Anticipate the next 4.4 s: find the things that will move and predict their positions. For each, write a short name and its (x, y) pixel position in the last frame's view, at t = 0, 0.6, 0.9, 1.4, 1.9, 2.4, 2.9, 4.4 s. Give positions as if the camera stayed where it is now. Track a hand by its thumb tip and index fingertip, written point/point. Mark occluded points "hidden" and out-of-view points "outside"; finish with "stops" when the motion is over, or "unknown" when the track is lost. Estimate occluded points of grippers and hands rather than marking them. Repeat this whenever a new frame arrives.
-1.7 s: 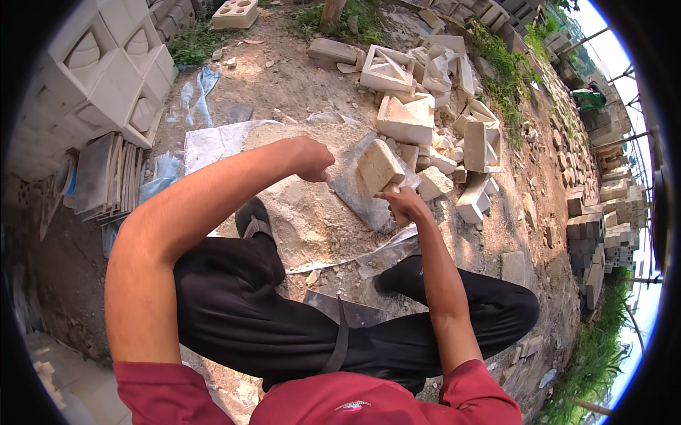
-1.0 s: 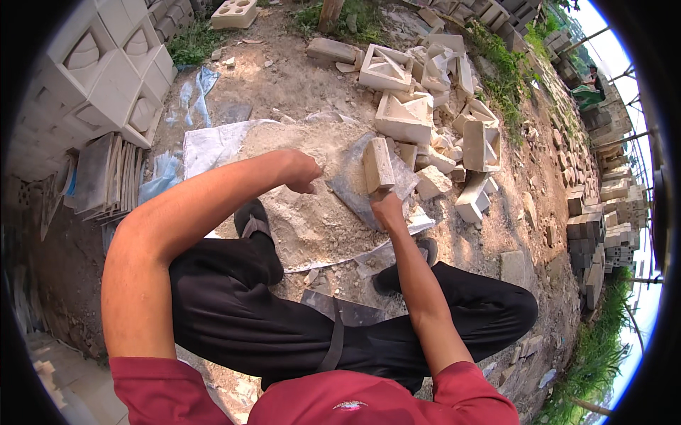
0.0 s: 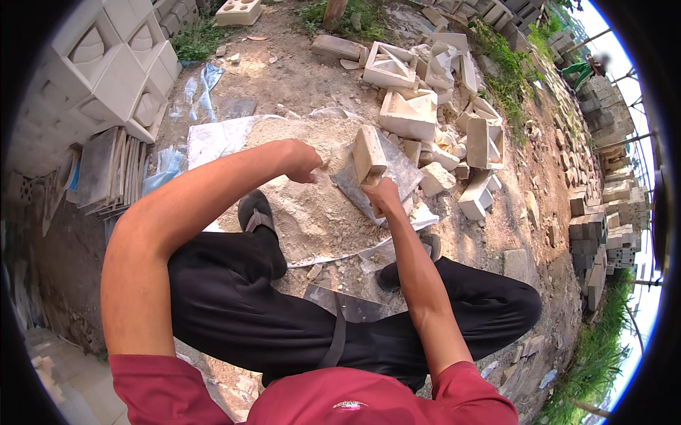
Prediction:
wooden block mallet: (369, 155) (376, 166) (378, 153) (367, 161) (383, 156) (396, 150) (378, 170) (387, 170)
right hand: (364, 189)/(374, 192) (371, 196)/(382, 194) (370, 188)/(376, 192) (361, 196)/(376, 196) (379, 188)/(387, 194) (386, 180)/(392, 188) (374, 201)/(388, 203) (377, 197)/(391, 198)

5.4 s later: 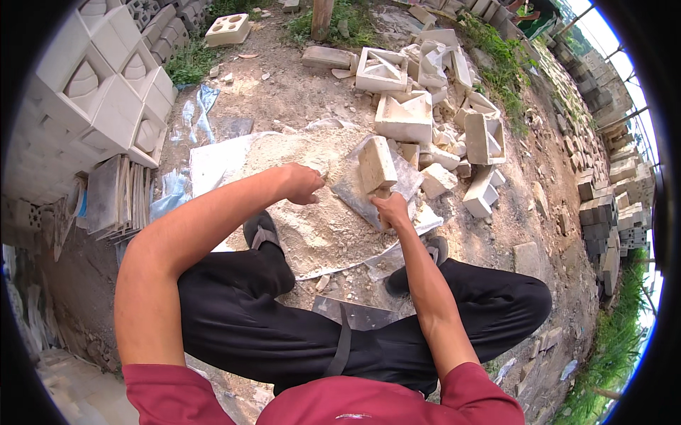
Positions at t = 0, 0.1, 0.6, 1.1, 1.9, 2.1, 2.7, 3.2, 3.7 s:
wooden block mallet: (377, 166) (402, 160) (422, 157) (430, 136) (383, 115) (389, 121) (424, 128) (410, 150) (407, 150)
gray square plate: (371, 185) (371, 185) (371, 185) (371, 185) (364, 174) (368, 174) (390, 170) (391, 177) (394, 183)
left hand: (313, 202)/(311, 189) (310, 208)/(307, 195) (306, 208)/(301, 197) (315, 195)/(311, 190) (310, 200)/(303, 192) (335, 204)/(314, 198) (370, 197)/(382, 197) (372, 196)/(388, 207) (371, 199)/(381, 208)
right hand: (371, 196)/(382, 204) (391, 191)/(399, 197) (410, 184)/(417, 186) (417, 172)/(425, 168) (392, 166)/(407, 152) (397, 166)/(413, 151) (431, 177)/(441, 162) (441, 178)/(448, 170) (440, 172)/(447, 164)

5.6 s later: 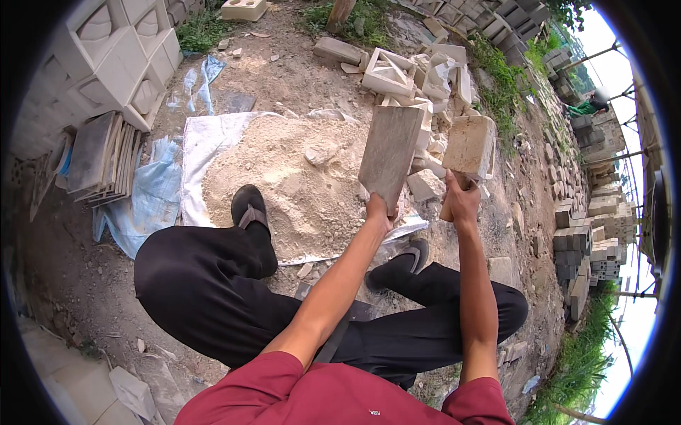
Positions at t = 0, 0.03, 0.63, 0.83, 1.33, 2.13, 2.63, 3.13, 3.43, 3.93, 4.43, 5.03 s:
wooden block mallet: (469, 148) (471, 149) (439, 165) (414, 175) (415, 181) (392, 177) (396, 180) (381, 175) (373, 156) (375, 162) (367, 169) (371, 163)
gray square plate: (389, 155) (393, 156) (369, 176) stops
small pale concrete chunk: (320, 153) (320, 153) (320, 153) (320, 153) (320, 153) (316, 146) (350, 172) (346, 179) stops
left hand: (372, 190)/(388, 194) (371, 189)/(387, 194) (368, 205)/(367, 211) (360, 204)/(363, 209) (351, 185)/(344, 170) (315, 162)/(305, 145) (350, 183)/(339, 162) (342, 185)/(334, 171) stops
right hand: (449, 172)/(453, 179) (450, 173)/(454, 181) (420, 188)/(422, 196) (394, 191)/(396, 201) (393, 197)/(400, 202) (379, 202)/(386, 199) (382, 203)/(387, 208) (369, 206)/(379, 205) (362, 195)/(373, 192) (364, 199)/(377, 194) stops

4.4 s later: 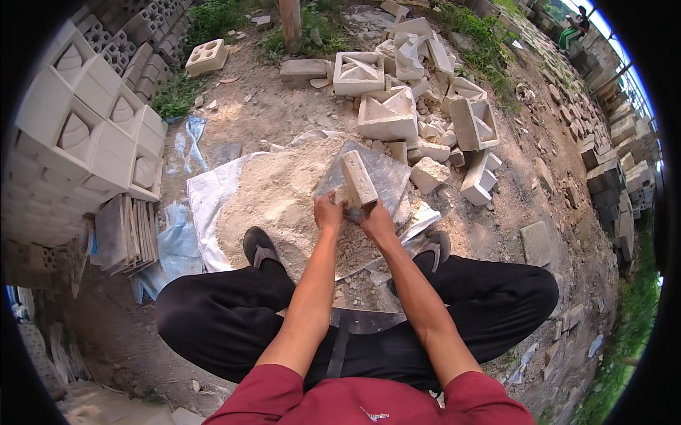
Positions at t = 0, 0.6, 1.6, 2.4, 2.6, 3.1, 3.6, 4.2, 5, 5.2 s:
left hand: (345, 202)/(333, 192) (343, 201)/(330, 192) (344, 201)/(334, 193) (349, 207)/(335, 192) (348, 208)/(333, 188) (346, 208)/(333, 191) (348, 207)/(334, 189) (350, 207)/(333, 189) (346, 205)/(332, 181) (351, 205)/(342, 182)

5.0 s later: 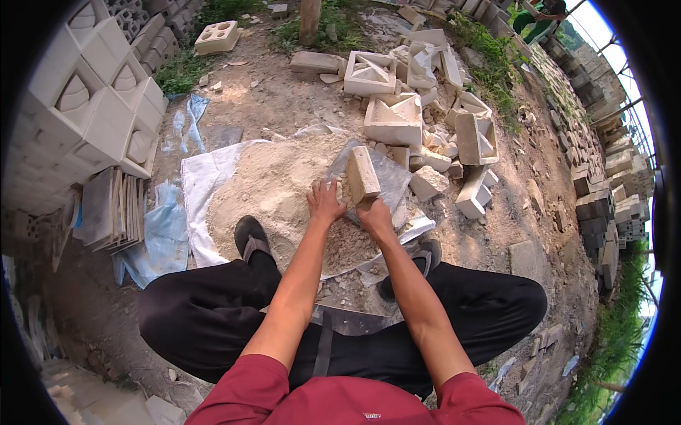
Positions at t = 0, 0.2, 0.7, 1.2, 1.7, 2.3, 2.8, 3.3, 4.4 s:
small pale concrete chunk: (335, 189) (337, 191) (337, 195) (333, 189) (322, 187) (318, 190) (321, 188) (318, 189) hidden
left hand: (341, 204)/(330, 179) (347, 205)/(340, 181) (345, 205)/(332, 182) (335, 197)/(319, 177) (339, 193)/(326, 174) (335, 191)/(328, 176) (335, 192)/(327, 176) (335, 193)/(325, 177) (323, 195)/(312, 174)

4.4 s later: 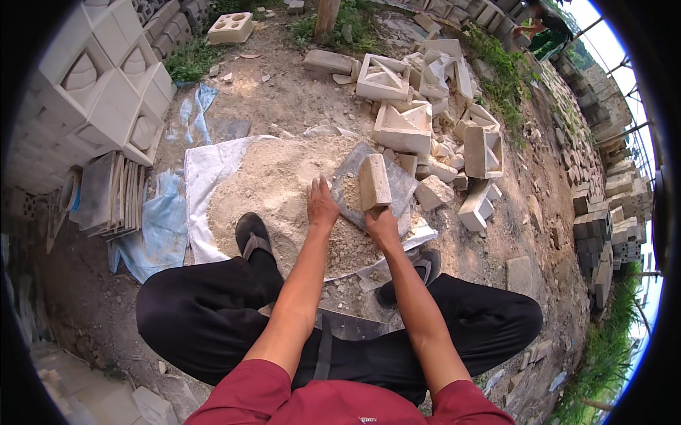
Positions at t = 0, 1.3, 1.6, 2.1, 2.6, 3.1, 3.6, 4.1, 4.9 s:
wooden block mallet: (373, 183) (410, 183) (415, 186) (406, 190) (382, 185) (379, 174) (374, 176) (400, 183) (373, 173)
left hand: (330, 196)/(321, 173) (374, 187)/(364, 169) (380, 191)/(374, 174) (375, 198)/(375, 194) (359, 181)/(363, 173) (348, 175)/(355, 169) (340, 176)/(353, 169) (372, 196)/(363, 178) (325, 134)/(319, 122)
right hand: (369, 212)/(385, 209) (397, 208)/(405, 212) (401, 211)/(409, 214) (393, 215)/(403, 217) (375, 214)/(388, 211) (372, 205)/(387, 205) (367, 208)/(381, 207) (388, 210)/(398, 213) (365, 202)/(382, 202)

